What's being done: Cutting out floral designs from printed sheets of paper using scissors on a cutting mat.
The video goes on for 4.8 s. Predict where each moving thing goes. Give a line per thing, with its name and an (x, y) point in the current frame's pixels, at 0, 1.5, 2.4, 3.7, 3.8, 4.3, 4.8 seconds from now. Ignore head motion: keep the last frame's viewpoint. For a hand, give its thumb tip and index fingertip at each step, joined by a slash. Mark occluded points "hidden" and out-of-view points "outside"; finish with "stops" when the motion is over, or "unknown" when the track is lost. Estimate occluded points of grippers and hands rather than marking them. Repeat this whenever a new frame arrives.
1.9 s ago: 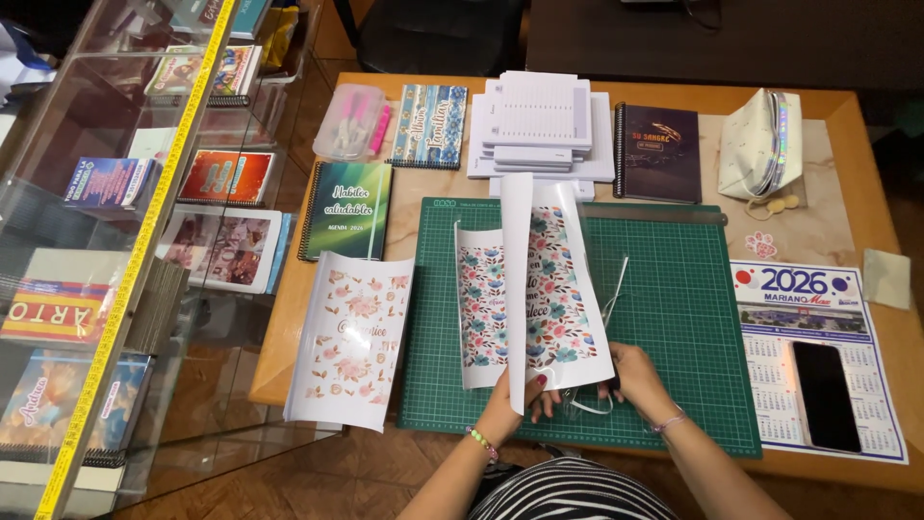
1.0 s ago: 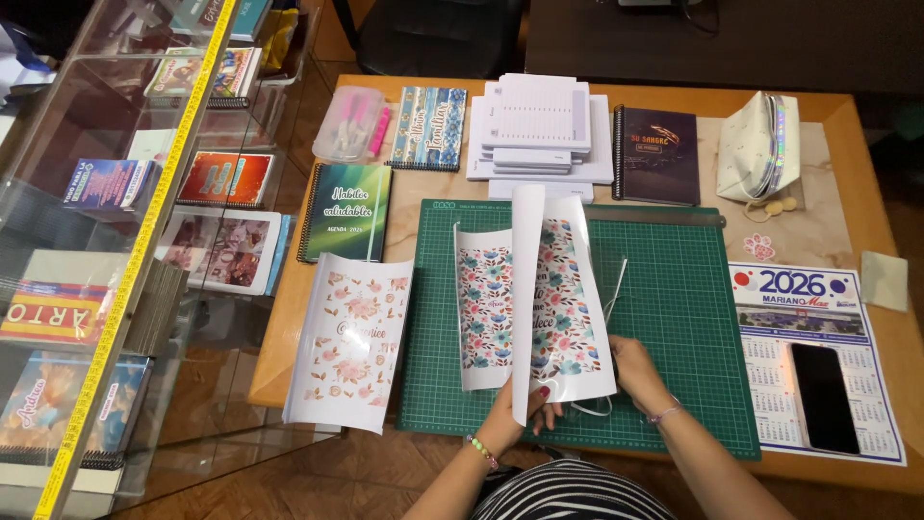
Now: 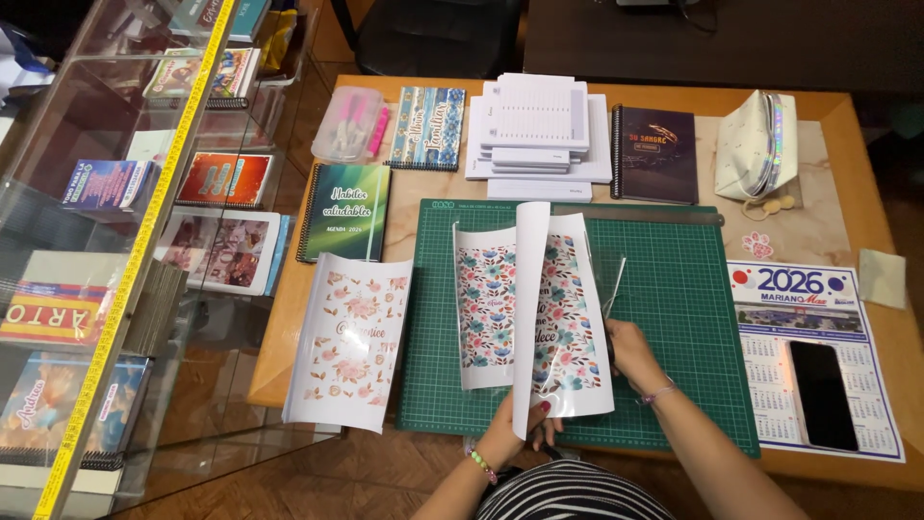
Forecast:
black-handled scissors: (608, 335) (604, 304) (611, 296) (666, 298) (661, 300) (632, 294) (623, 300)
floral sheet with black lettering: (560, 318) (561, 326) (444, 297) (499, 294) (502, 294) (523, 295) (562, 303)
clear and white film trimmings: (615, 295) (615, 295) (615, 295) (656, 340) (659, 341) (654, 353) (654, 341)
left hand: (551, 402)/(554, 403) (550, 411)/(551, 408) (467, 369)/(476, 379) (499, 365)/(492, 348) (502, 366)/(499, 354) (519, 368)/(516, 355) (548, 382)/(540, 357)
right hand: (586, 331)/(584, 340) (596, 320)/(596, 331) (583, 325)/(621, 310) (676, 316)/(677, 307) (680, 323)/(678, 316) (621, 324)/(653, 315) (594, 327)/(597, 318)

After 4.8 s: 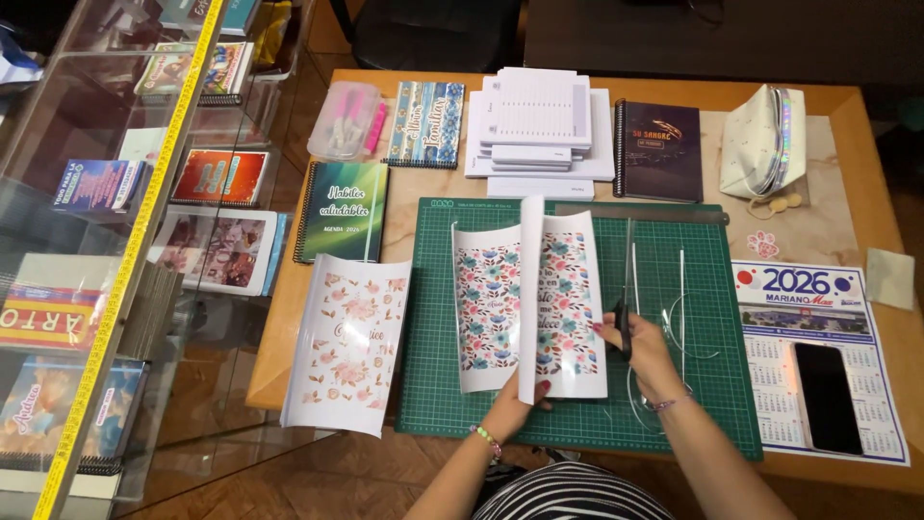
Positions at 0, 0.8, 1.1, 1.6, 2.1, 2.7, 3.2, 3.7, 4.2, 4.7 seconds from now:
black-handled scissors: (625, 300) (668, 270) (580, 289) (535, 307) (531, 321) (554, 301) (552, 298) (557, 295) (563, 296) (624, 267)
floral sheet with black lettering: (563, 303) (587, 249) (493, 279) (447, 308) (346, 306) (353, 320) (347, 334) stops
left hand: (549, 383)/(540, 357) (476, 339)/(457, 323) (462, 341)/(450, 317) (398, 347)/(397, 340) (304, 353)/(302, 350) (366, 343)/(357, 324) (478, 348)/(481, 328) (477, 349)/(465, 314) (453, 339)/(452, 326) (503, 340)/(498, 342)
right hand: (595, 329)/(599, 319) (630, 280)/(643, 273) (546, 309)/(555, 300) (504, 333)/(514, 326) (503, 346)/(511, 338) (539, 334)/(561, 320) (544, 334)/(560, 320) (552, 333)/(566, 323) (560, 325)/(572, 322) (589, 297)/(594, 286)

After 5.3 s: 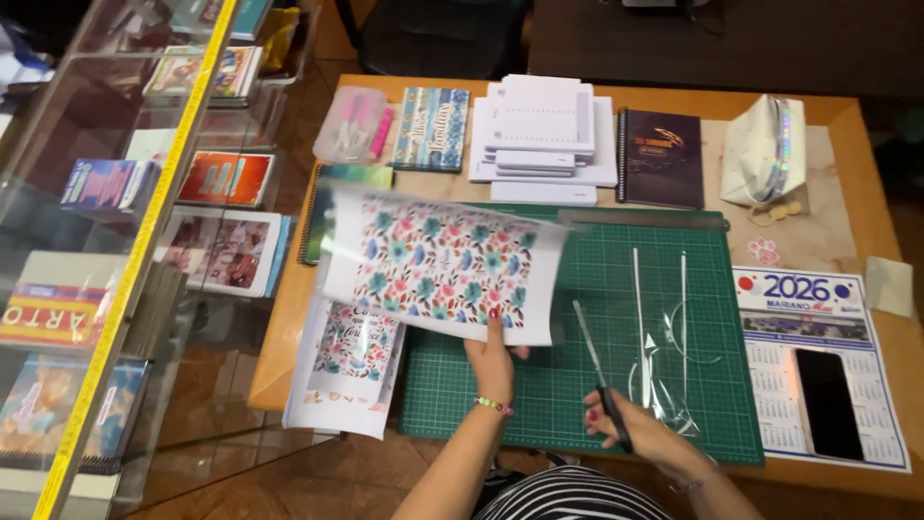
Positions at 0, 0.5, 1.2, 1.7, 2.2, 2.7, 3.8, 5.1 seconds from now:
black-handled scissors: (602, 384) (580, 399) (598, 378) (590, 384) (594, 380) (595, 380) (598, 376) (603, 380)
pink and teal floral sheet: (440, 266) (527, 248) (504, 324) (501, 330) (501, 319) (504, 321) (495, 315) (497, 320)
left hand: (496, 313)/(496, 310) (509, 310)/(496, 301) (535, 332)/(521, 320) (529, 330)/(506, 316) (527, 330)/(505, 317) (529, 329)/(502, 316) (548, 344)/(548, 348) (559, 359)/(560, 363)
right hand: (592, 416)/(583, 405) (566, 421)/(563, 430) (577, 388)/(573, 396) (570, 400)/(572, 410) (575, 402)/(582, 412) (574, 401)/(594, 415) (573, 389)/(587, 403) (579, 383)/(588, 397)

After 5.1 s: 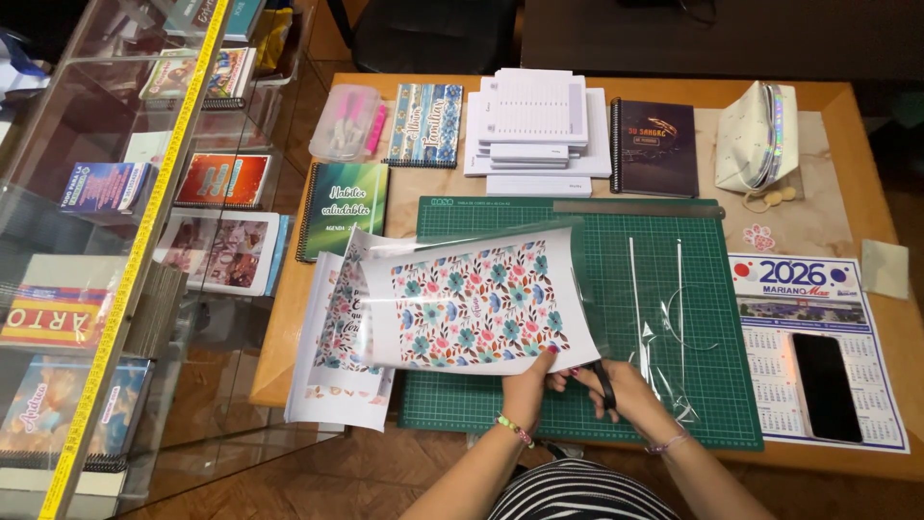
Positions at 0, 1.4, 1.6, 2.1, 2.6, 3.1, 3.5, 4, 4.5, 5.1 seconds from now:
black-handled scissors: (599, 371) (605, 352) (604, 351) (605, 344) (606, 341) (598, 337) (623, 326) (599, 312) (601, 302) (575, 359)
pink and teal floral sheet: (474, 305) (498, 315) (498, 316) (501, 320) (504, 320) (491, 313) (479, 277) (515, 301) (516, 279) (458, 260)
curled clear film strip: hidden hidden hidden hidden hidden (612, 275) (596, 257) (588, 249) stops
left hand: (555, 351)/(556, 356) (569, 366)/(568, 373) (568, 367)/(570, 376) (570, 371)/(571, 379) (571, 372)/(572, 380) (551, 363)/(552, 372) (489, 346)/(487, 349) (499, 360)/(497, 365) (520, 374)/(527, 371) (507, 328)/(518, 357)
right hand: (576, 375)/(585, 388) (588, 359)/(582, 362) (589, 358)/(582, 363) (583, 354)/(584, 362) (588, 352)/(585, 357) (582, 351)/(585, 367) (600, 343)/(609, 356) (574, 327)/(584, 319) (569, 329)/(576, 324) (556, 385)/(562, 375)

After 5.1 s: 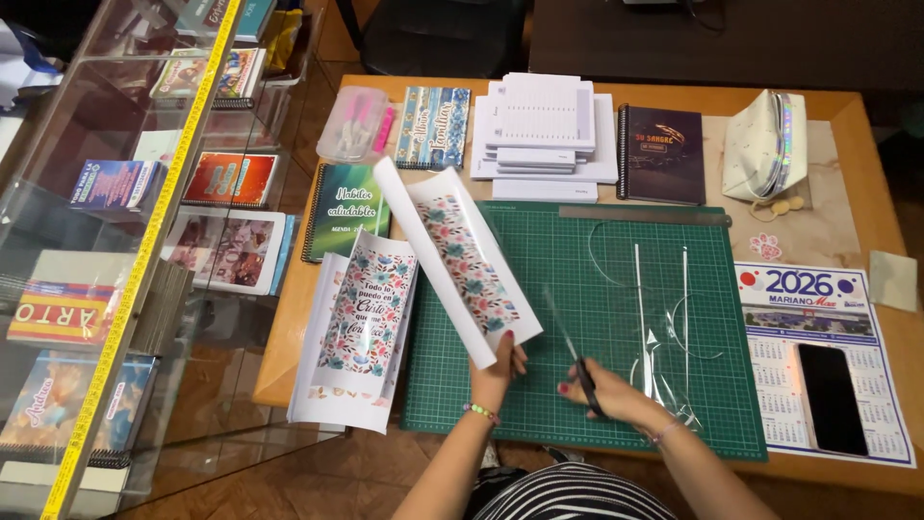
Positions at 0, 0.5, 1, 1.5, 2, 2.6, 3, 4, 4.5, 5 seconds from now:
black-handled scissors: (577, 364) (564, 367) (570, 365) (575, 367) (575, 362) (579, 366) (585, 371) (587, 358) (597, 375) (604, 372)
pink and teal floral sheet: (462, 263) (457, 253) (456, 258) (457, 261) (475, 271) (482, 276) (501, 283) (500, 282) (526, 283) (539, 286)
left hand: (510, 331)/(521, 361) (507, 325)/(522, 355) (512, 326)/(529, 357) (517, 328)/(531, 357) (535, 344)/(544, 373) (540, 347)/(551, 376) (547, 355)/(552, 391) (528, 356)/(528, 366) (547, 366)/(546, 388) (554, 373)/(553, 395)
right hand: (559, 390)/(564, 380) (549, 388)/(556, 394) (555, 386)/(567, 397) (558, 388)/(575, 398) (555, 380)/(574, 391) (559, 383)/(576, 393) (560, 374)/(579, 386) (565, 372)/(582, 384) (570, 371)/(574, 377) (586, 365)/(577, 354)

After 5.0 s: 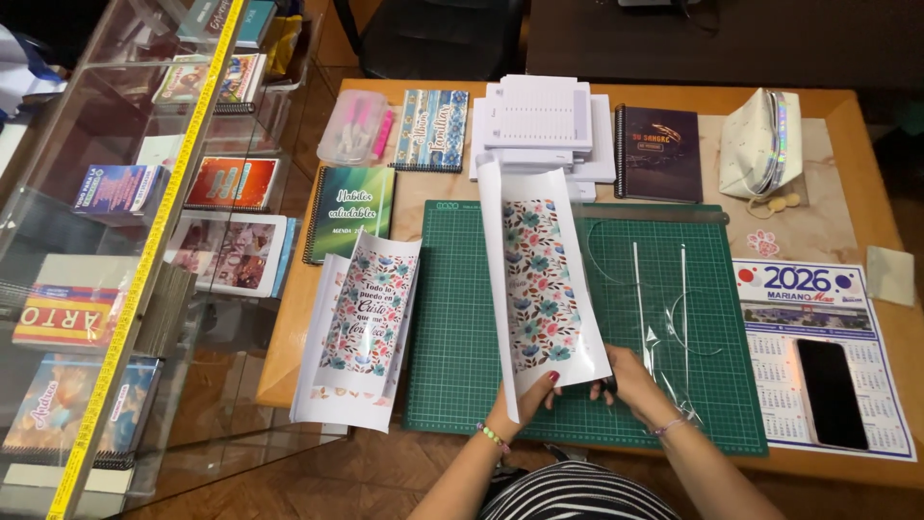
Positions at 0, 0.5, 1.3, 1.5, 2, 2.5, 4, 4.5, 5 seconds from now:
black-handled scissors: (606, 370) (606, 370) (606, 356) (607, 356) (605, 346) (608, 339) (602, 313) (631, 312) (620, 312)
pink and teal floral sheet: (541, 285) (540, 287) (548, 298) (547, 299) (551, 308) (556, 315) (555, 326) (516, 313) (518, 288)
left hand: (557, 371)/(556, 393) (556, 373)/(554, 395) (559, 386)/(556, 410) (559, 388)/(557, 411) (561, 396)/(555, 423) (563, 404)/(559, 429) (558, 409)/(555, 434) (489, 370)/(485, 374) (439, 336)/(471, 335)
right hand: (589, 363)/(580, 353) (590, 367)/(579, 365) (582, 354)/(579, 354) (587, 357)/(582, 357) (586, 344)/(584, 353) (589, 337)/(587, 344) (588, 322)/(588, 330) (609, 305)/(602, 324) (593, 308)/(609, 313)

